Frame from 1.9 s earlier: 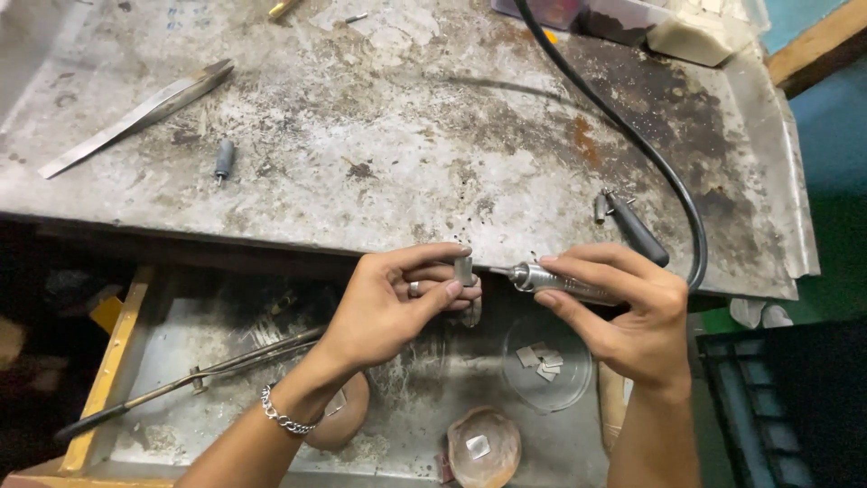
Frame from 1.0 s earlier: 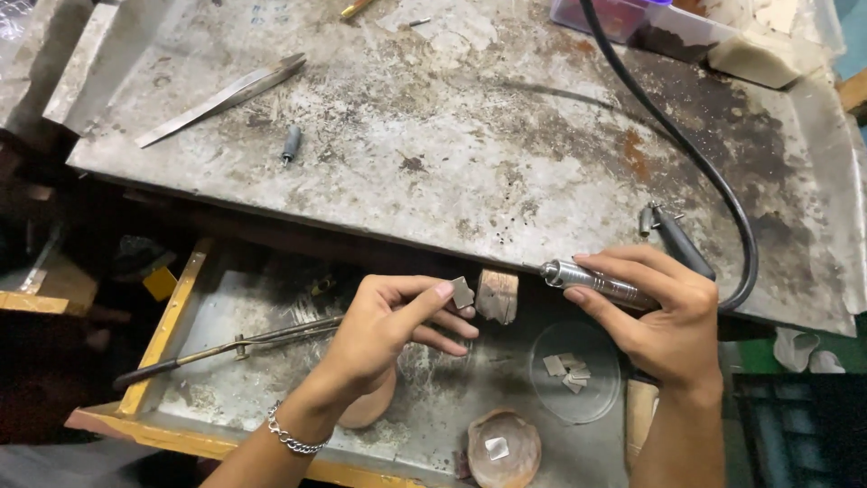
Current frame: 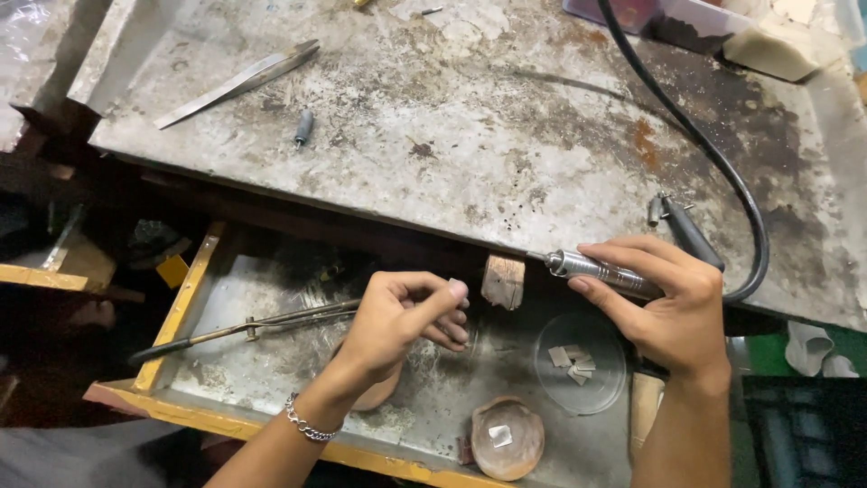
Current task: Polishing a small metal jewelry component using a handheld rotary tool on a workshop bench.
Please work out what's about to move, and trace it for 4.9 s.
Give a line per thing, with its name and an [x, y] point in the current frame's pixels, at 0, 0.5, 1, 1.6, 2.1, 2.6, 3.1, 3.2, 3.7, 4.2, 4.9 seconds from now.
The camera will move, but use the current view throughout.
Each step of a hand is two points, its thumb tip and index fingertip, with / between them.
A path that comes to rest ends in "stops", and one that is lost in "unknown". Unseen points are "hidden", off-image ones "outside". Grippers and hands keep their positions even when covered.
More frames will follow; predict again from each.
silver rotary tool handpiece with black cable: [600, 272] [602, 275] [600, 276] [602, 274] [610, 278] [598, 277] [598, 277] [596, 276] [597, 275] [598, 272] [619, 276]
small square metal jewelry piece: [457, 287] [448, 306] [475, 282] [502, 244] [509, 247] [499, 246] [497, 243] [496, 241] [497, 242] [500, 244] [494, 263]
left hand: [465, 289]/[466, 310] [432, 283]/[469, 313] [464, 295]/[479, 266] [501, 245]/[508, 239] [506, 248]/[512, 241] [500, 246]/[500, 238] [498, 238]/[494, 231] [496, 239]/[492, 234] [496, 243]/[492, 235] [498, 245]/[495, 237] [495, 266]/[493, 257]
right hand: [571, 279]/[585, 253] [573, 284]/[584, 258] [575, 280]/[582, 255] [575, 279]/[582, 253] [577, 282]/[585, 256] [565, 286]/[574, 254] [564, 289]/[576, 253] [564, 288]/[576, 251] [568, 281]/[576, 248] [564, 278]/[571, 243] [587, 284]/[596, 252]

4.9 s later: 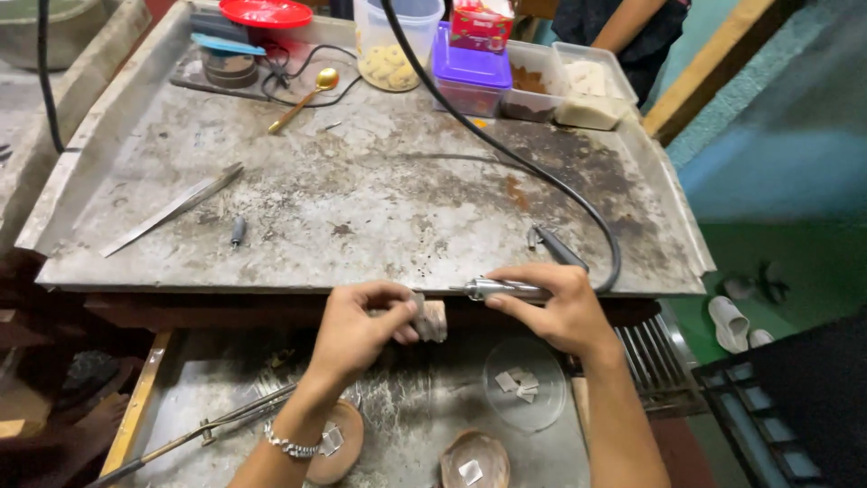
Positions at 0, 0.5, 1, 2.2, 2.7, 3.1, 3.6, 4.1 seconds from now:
silver rotary tool handpiece with black cable: [508, 290] [491, 290] [488, 292] [487, 294] [506, 293] [500, 306] [503, 300] [500, 295]
left hand: [418, 306]/[416, 300] [429, 302]/[430, 298] [434, 303]/[433, 302] [434, 302]/[433, 301] [427, 304]/[430, 297] [414, 308]/[411, 309] [412, 311]/[419, 295] [420, 306]/[417, 290]
right hand: [488, 303]/[487, 276] [477, 299]/[474, 280] [474, 298]/[470, 282] [471, 298]/[471, 285] [490, 300]/[493, 281] [488, 312]/[494, 294] [487, 303]/[490, 286] [483, 299]/[483, 283]

